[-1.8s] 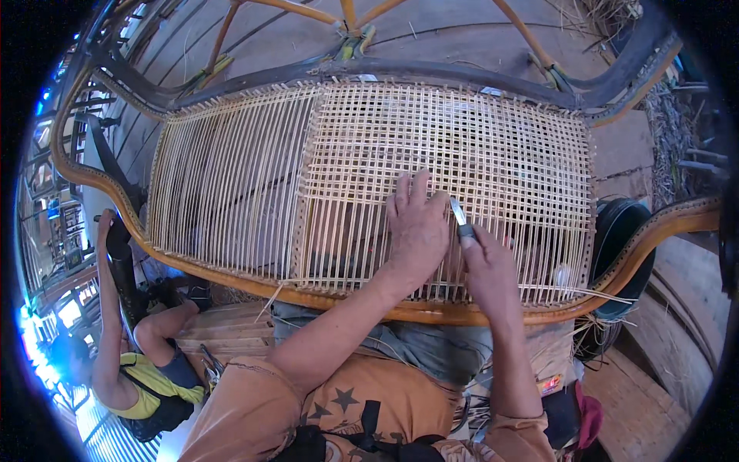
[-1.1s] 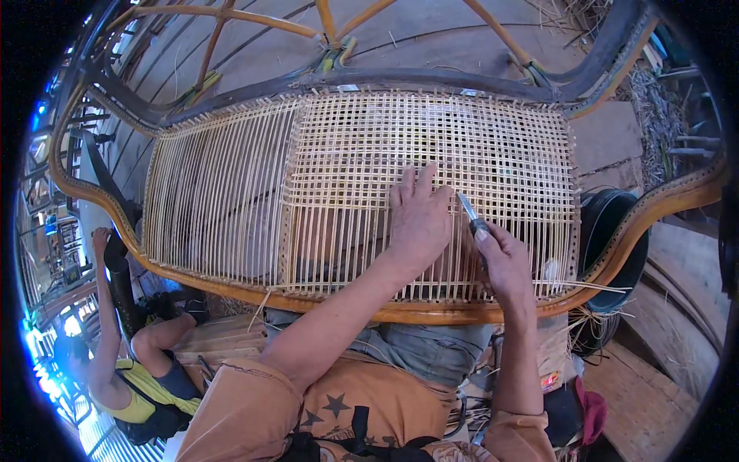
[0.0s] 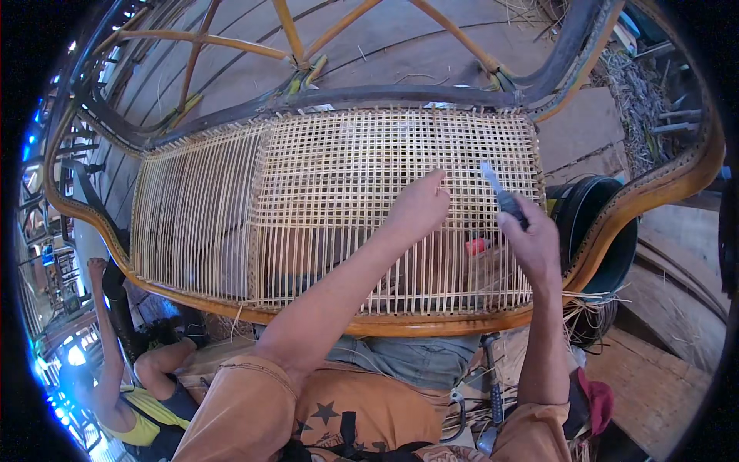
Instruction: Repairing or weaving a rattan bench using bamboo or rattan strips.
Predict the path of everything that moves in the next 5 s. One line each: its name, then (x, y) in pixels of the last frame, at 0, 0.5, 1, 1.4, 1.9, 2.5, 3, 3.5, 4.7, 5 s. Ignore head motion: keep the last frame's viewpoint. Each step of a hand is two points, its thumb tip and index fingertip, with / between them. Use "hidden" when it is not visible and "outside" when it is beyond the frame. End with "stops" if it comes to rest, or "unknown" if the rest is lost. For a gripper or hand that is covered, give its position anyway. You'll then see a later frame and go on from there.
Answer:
small knife with dark handle: (502, 196) (633, 232) (638, 232) (638, 237) (548, 237) (511, 247) (638, 270) (636, 235) (636, 238) (528, 259)
left hand: (443, 192)/(441, 174) (442, 191)/(446, 177) (442, 179)/(440, 158) (458, 198)/(458, 176) (470, 215)/(470, 194) (470, 233)/(468, 207) (473, 253)/(469, 222) (472, 255)/(473, 224) (491, 256)/(495, 223) (464, 287)/(472, 259)
right hand: (506, 218)/(510, 199) (638, 243)/(630, 237) (629, 242)/(625, 234) (625, 249)/(624, 237) (552, 258)/(560, 239) (508, 266)/(515, 246) (614, 278)/(618, 265) (633, 243)/(626, 232) (634, 253)/(633, 243) (536, 275)/(539, 260)

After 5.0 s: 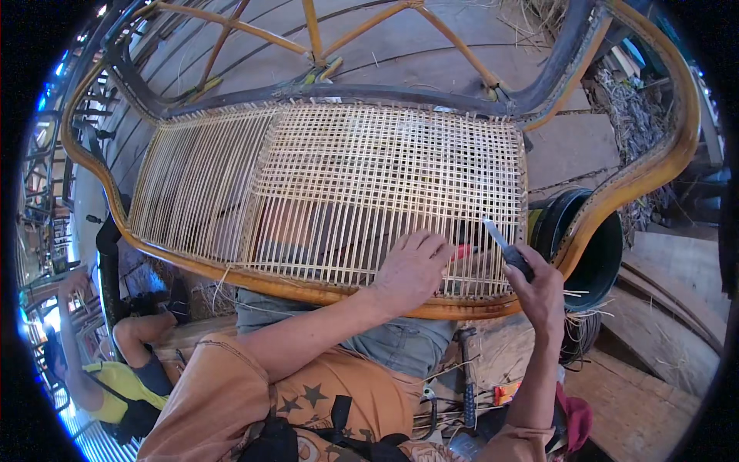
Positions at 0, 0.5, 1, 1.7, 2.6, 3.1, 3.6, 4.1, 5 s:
small knife with dark handle: (508, 249) (489, 233) (498, 236) (488, 284) (494, 219) (496, 221) (450, 257) (428, 228) (371, 241)
left hand: (445, 274)/(454, 247) (457, 277)/(455, 240) (447, 295)/(446, 262) (422, 309)/(435, 285) (418, 311)/(427, 297) (416, 309)/(425, 297) (402, 338)/(417, 326) (331, 290)/(341, 274) (307, 275)/(308, 249)
right hand: (515, 265)/(519, 252) (492, 246)/(501, 241) (508, 247)/(515, 241) (500, 280)/(506, 277) (506, 223)/(509, 214) (508, 228)/(516, 226) (468, 244)/(475, 239) (439, 239)/(446, 234) (388, 229)/(392, 222)

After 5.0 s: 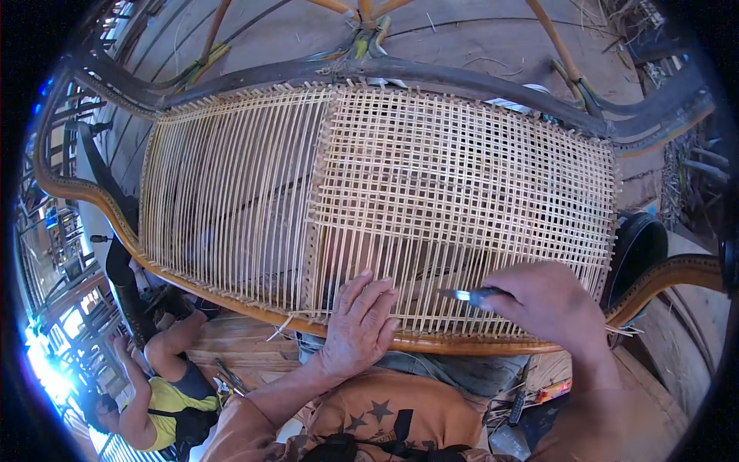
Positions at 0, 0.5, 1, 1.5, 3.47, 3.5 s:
small knife with dark handle: (477, 297) (578, 359) (483, 394) hidden hidden hidden
thin rattan strip: hidden hidden (429, 370) (455, 394) (516, 335) (513, 335)
left hand: (390, 320)/(392, 294) (414, 355)/(423, 339) (428, 382)/(432, 366) (445, 403)/(440, 391) (290, 289)/(286, 287) (291, 290)/(287, 288)
right hand: (499, 286)/(501, 274) (564, 375)/(571, 362) (483, 403)/(488, 401) (476, 394)/(470, 384) (622, 342)/(623, 332) (623, 340)/(624, 330)

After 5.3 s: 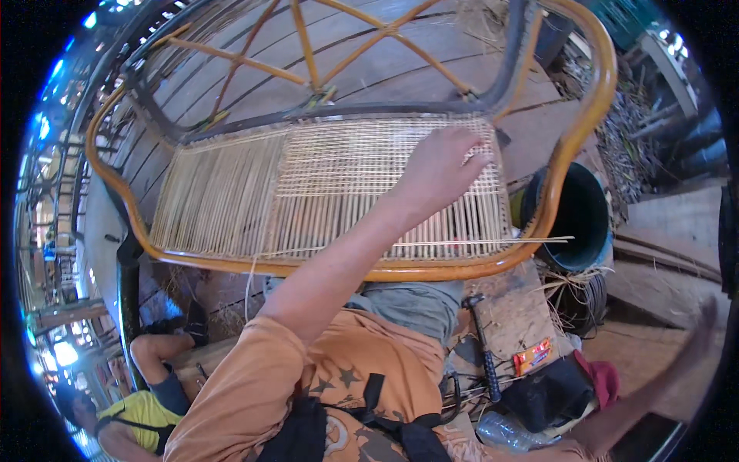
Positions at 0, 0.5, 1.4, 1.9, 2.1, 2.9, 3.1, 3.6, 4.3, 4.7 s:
left hand: (488, 167)/(484, 149) (495, 229)/(493, 218) (502, 243)/(499, 235) (491, 217)/(492, 211) (490, 218)/(492, 215) (492, 223)/(493, 219) (491, 221)/(492, 217) (492, 220)/(492, 215) (495, 222)/(495, 218) (494, 224)/(489, 217)
right hand: (698, 328)/(700, 307) (521, 213)/(522, 214) (521, 221)/(524, 226) (519, 226)/(520, 228) (519, 224)/(519, 225) stops

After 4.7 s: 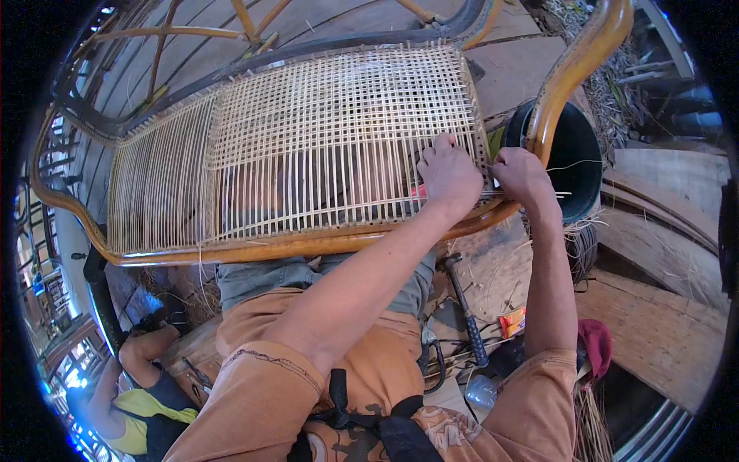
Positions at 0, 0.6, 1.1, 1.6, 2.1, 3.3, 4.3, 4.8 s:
left hand: (465, 169)/(458, 161) (463, 170)/(460, 163) (459, 180)/(461, 156) (466, 175)/(460, 153) (455, 169)/(454, 157) (456, 169)/(457, 162) (461, 190)/(457, 176) (464, 192)/(461, 180)
right hand: (495, 163)/(502, 168) (498, 163)/(497, 165) (494, 162)/(494, 164) (491, 163)/(496, 163) (489, 165)/(495, 163) (492, 164)/(497, 165) (476, 156)/(481, 158) (482, 158)/(488, 161)

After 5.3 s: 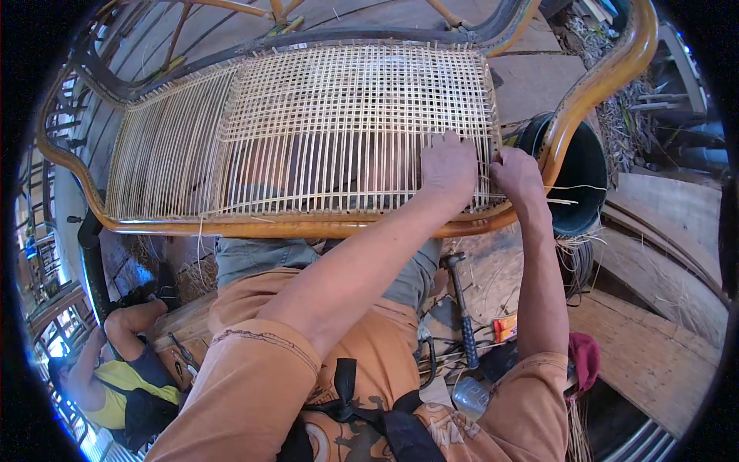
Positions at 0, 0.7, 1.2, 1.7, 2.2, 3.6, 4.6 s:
left hand: (463, 163)/(462, 155) (465, 173)/(456, 175) (457, 170)/(454, 180) (456, 169)/(446, 175) (453, 174)/(448, 177) (445, 161)/(440, 166) (450, 168)/(441, 178)

